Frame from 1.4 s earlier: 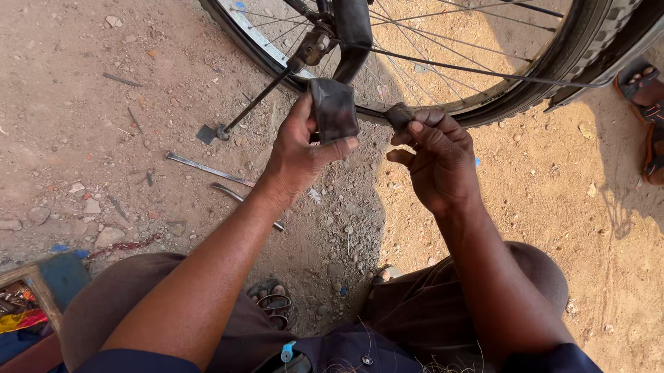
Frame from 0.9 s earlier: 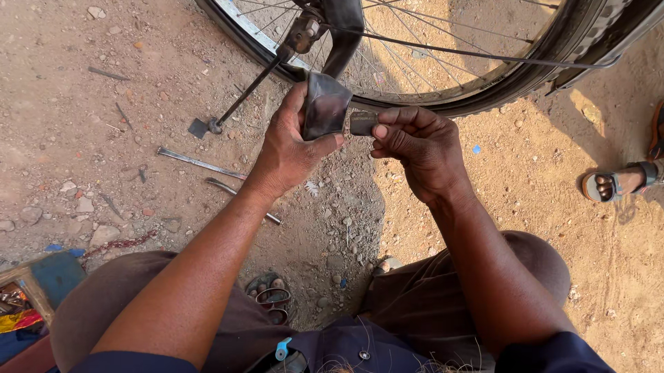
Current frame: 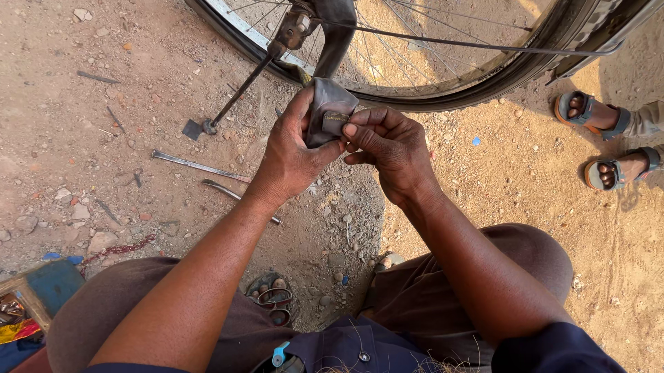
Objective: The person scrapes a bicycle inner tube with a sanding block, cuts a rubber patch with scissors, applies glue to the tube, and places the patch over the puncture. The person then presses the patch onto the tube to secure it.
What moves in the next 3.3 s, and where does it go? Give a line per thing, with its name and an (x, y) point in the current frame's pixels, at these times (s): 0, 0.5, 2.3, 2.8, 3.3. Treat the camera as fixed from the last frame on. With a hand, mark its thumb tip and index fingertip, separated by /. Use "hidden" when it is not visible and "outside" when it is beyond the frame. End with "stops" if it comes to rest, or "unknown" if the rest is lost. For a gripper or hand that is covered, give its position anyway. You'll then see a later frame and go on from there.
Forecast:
left hand: (345, 142)/(326, 81) (345, 146)/(325, 86) (360, 146)/(334, 81) (359, 130)/(332, 77) (349, 138)/(332, 85)
right hand: (350, 131)/(350, 126) (383, 103)/(388, 98) unknown

